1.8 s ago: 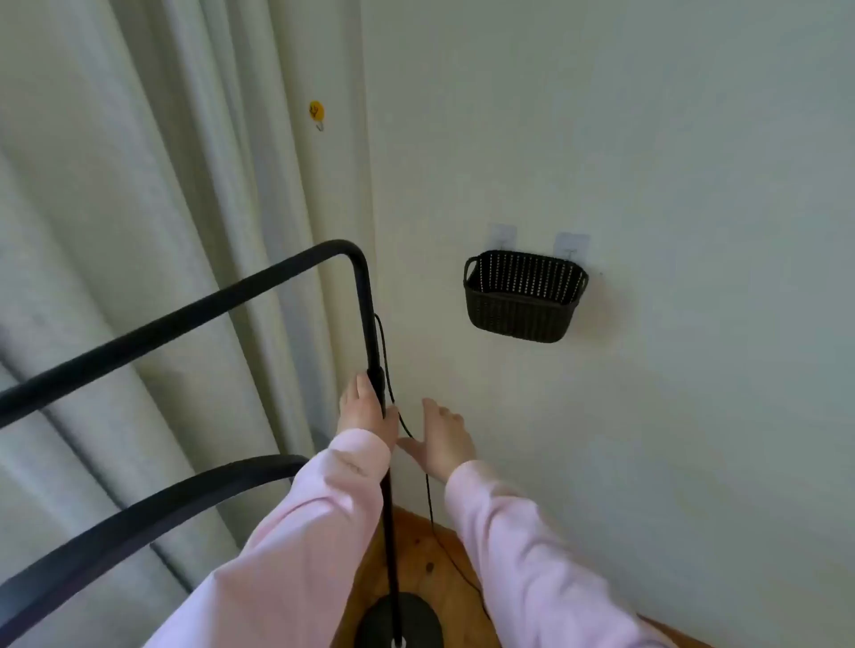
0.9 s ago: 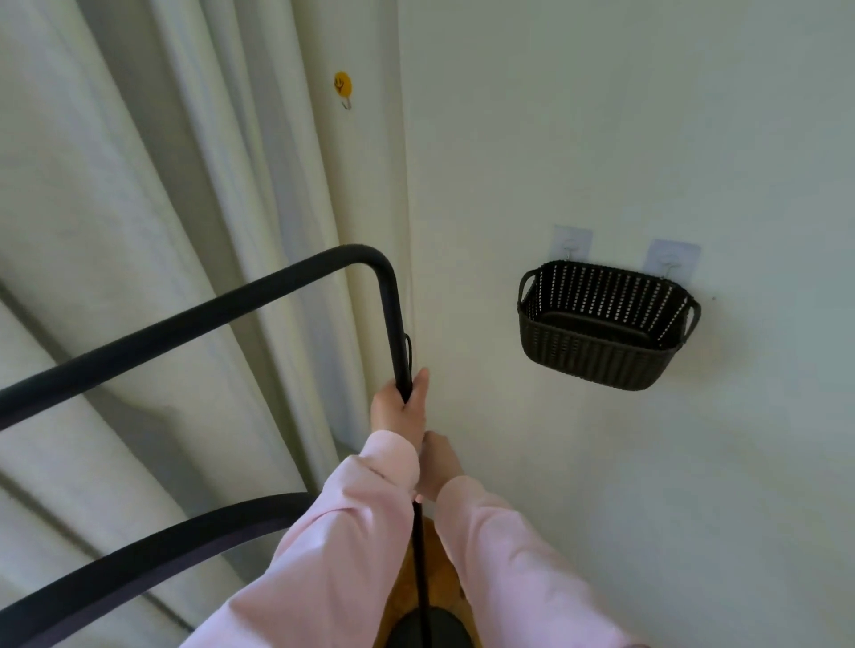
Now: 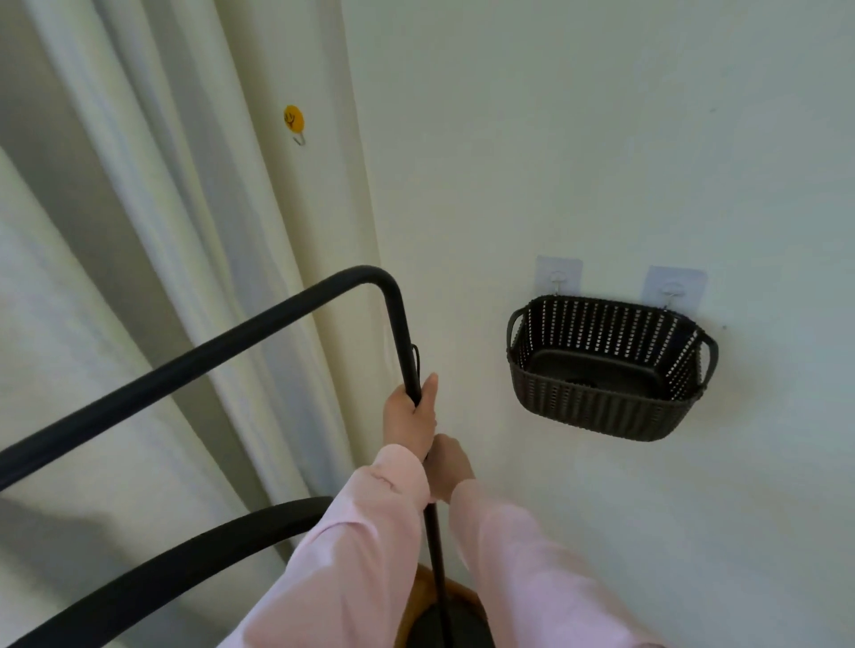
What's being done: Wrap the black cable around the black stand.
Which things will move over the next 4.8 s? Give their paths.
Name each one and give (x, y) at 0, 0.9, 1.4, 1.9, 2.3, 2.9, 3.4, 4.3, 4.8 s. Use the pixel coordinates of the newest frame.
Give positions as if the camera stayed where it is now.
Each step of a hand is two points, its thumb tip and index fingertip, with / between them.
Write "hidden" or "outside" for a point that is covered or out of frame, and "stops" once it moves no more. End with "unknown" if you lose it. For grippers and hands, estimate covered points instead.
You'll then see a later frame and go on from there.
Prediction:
black power cable with adapter: (418, 367) (477, 475) (515, 442) (498, 380) (500, 355) (487, 354) (446, 319) (480, 337) (492, 342)
left hand: (429, 374)/(426, 408) (441, 391)/(410, 390) (484, 443)/(499, 425) (469, 382)/(474, 408) (496, 372)/(511, 400) (485, 368)/(496, 394) (443, 322)/(462, 330) (475, 346)/(488, 363) (486, 354)/(500, 368)
right hand: (414, 460)/(416, 471) (484, 500)/(485, 501) (516, 452)/(515, 482) (519, 408)/(516, 420) (512, 340)/(500, 327) (492, 314)/(484, 285) (474, 433)/(465, 455) (483, 381)/(498, 428) (498, 354)/(492, 377)

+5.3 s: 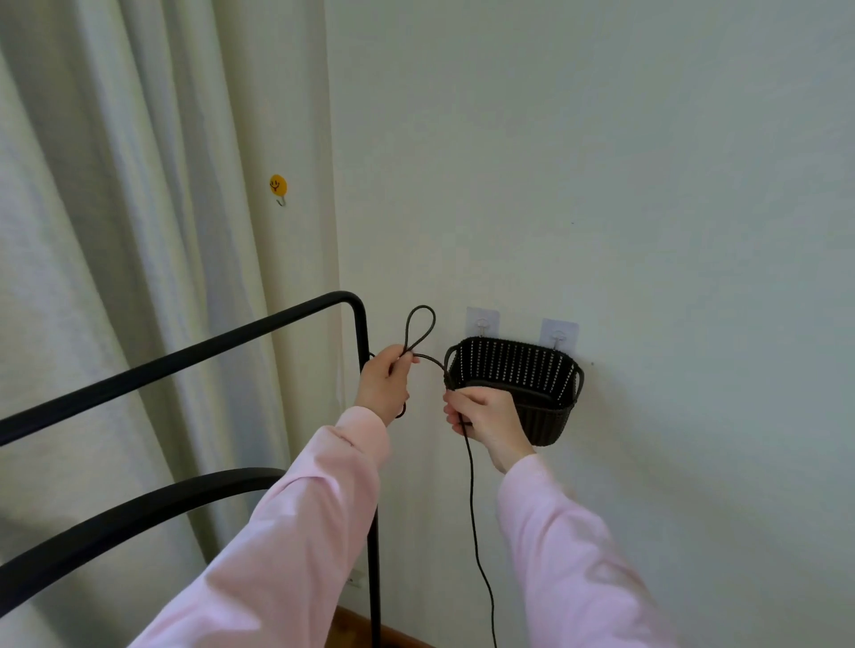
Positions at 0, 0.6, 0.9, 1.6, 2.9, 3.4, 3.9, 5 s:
black power cable with adapter: (407, 350) (422, 363) (427, 363) (430, 368) (406, 337) (411, 355) (418, 347) (432, 351)
left hand: (404, 353)/(416, 362) (418, 370)/(429, 382) (423, 372)/(432, 385) (428, 377)/(433, 392) (403, 347)/(413, 359) (408, 363)/(416, 378) (412, 353)/(421, 367) (424, 359)/(435, 376)
right hand: (445, 397)/(443, 404) (451, 337)/(454, 341) (446, 331)/(443, 319) (444, 324)/(433, 321) (424, 463)/(424, 466) (424, 415)/(422, 430) (423, 383)/(433, 396) (451, 331)/(451, 319)

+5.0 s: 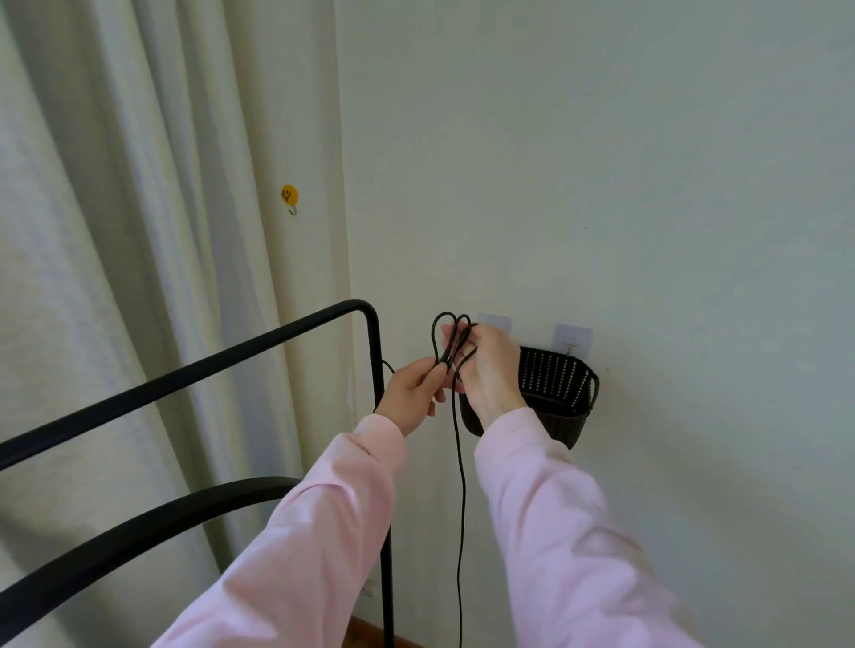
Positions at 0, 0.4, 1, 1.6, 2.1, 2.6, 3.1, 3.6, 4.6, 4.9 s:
black power cable with adapter: (446, 358) (447, 361) (420, 344) (418, 348) (433, 363) (404, 346) (430, 362) (440, 361) (416, 347) (407, 338)
left hand: (438, 366)/(450, 383) (446, 368)/(450, 389) (421, 348)/(434, 363) (415, 355)/(423, 371) (426, 370)/(430, 388) (404, 354)/(413, 370) (425, 364)/(430, 385) (434, 363)/(442, 385) (411, 348)/(425, 367) (403, 341)/(417, 359)
right hand: (465, 337)/(466, 326) (464, 328)/(460, 314) (432, 406)/(413, 441) (443, 417)/(462, 432) (439, 397)/(449, 405) (443, 426)/(440, 439) (468, 367)/(462, 377) (459, 335)/(464, 331) (423, 388)/(406, 406) (413, 463)/(405, 466)

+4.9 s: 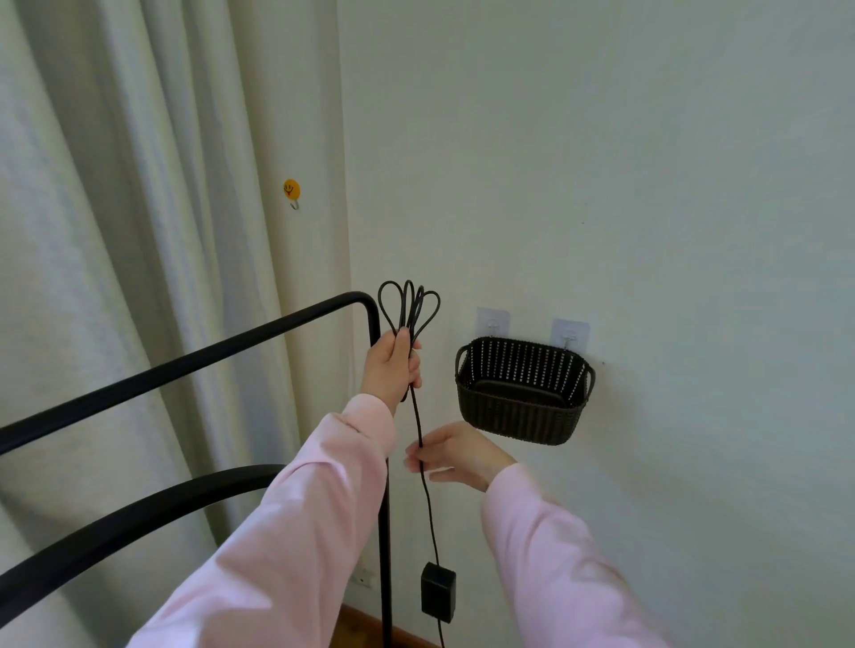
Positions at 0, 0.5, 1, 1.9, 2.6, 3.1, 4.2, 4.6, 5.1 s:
black power cable with adapter: (406, 330) (416, 332) (422, 339) (422, 345) (427, 345) (445, 350) (434, 349) (415, 339) (410, 332)
left hand: (403, 333)/(416, 350) (410, 334)/(420, 353) (418, 341)/(426, 360) (417, 334)/(413, 367) (428, 336)/(430, 366) (450, 357)/(448, 377) (439, 353)/(441, 369) (422, 339)/(425, 358) (416, 333)/(418, 350)
right hand: (411, 452)/(403, 454) (431, 431)/(429, 446) (417, 397)/(423, 420) (421, 393)/(424, 407) (468, 347)/(461, 355) (471, 332)/(465, 330) (463, 313)/(447, 318) (452, 444)/(438, 443) (433, 493)/(436, 499)

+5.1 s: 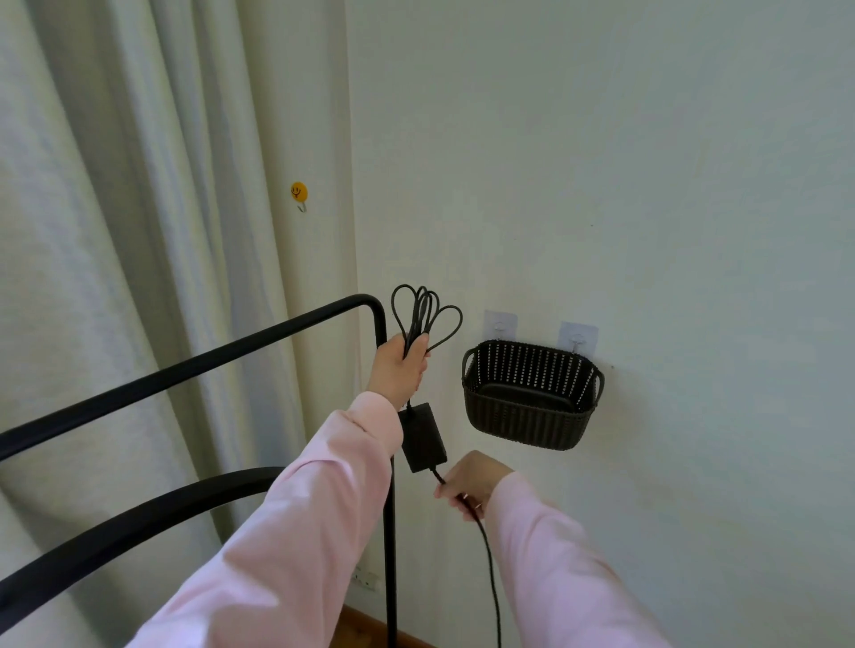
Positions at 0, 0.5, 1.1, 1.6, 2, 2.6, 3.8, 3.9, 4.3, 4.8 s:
black power cable with adapter: (417, 335) (403, 320) (418, 348) (433, 353) (435, 358) (433, 358) (419, 357) (425, 360) (433, 362) (439, 367)
left hand: (423, 336)/(424, 353) (411, 320)/(415, 330) (434, 358)/(422, 364) (442, 361)/(437, 369) (444, 370)/(437, 379) (438, 368)/(431, 379) (427, 365)/(423, 373) (433, 369)/(428, 376) (441, 371)/(439, 382) (448, 381)/(448, 381)
right hand: (439, 498)/(442, 503) (472, 502)/(469, 496) (463, 448)/(467, 455) (440, 436)/(429, 417) (445, 426)/(434, 417) (435, 416)/(438, 392) (461, 377)/(463, 388) (461, 361)/(467, 373) (459, 340)/(472, 351) (460, 337)/(467, 348)

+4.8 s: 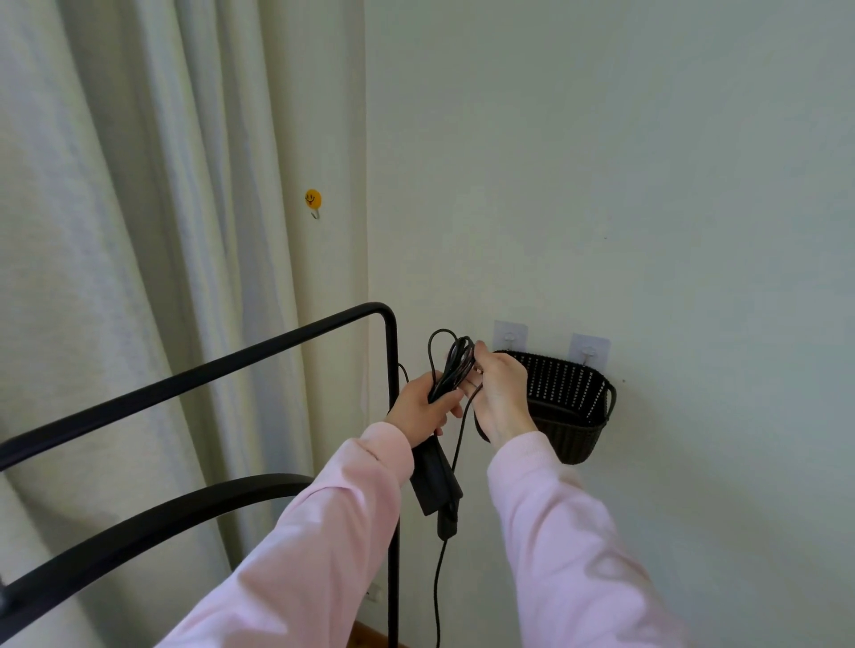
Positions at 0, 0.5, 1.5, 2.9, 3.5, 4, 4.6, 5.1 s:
black power cable with adapter: (450, 377) (455, 384) (442, 382) (399, 367) (412, 372) (426, 379) (430, 378) (420, 378)
left hand: (459, 392)/(459, 392) (467, 407)/(468, 418) (452, 393)/(451, 405) (419, 362)/(416, 385) (429, 374)/(422, 394) (442, 380)/(446, 394) (446, 377)/(445, 400) (445, 375)/(433, 408)
right hand: (472, 347)/(479, 359) (478, 341)/(475, 360) (471, 355)/(456, 376) (435, 470)/(456, 479) (448, 450)/(448, 448) (441, 449)/(434, 442) (450, 413)/(440, 393) (454, 398)/(462, 422)

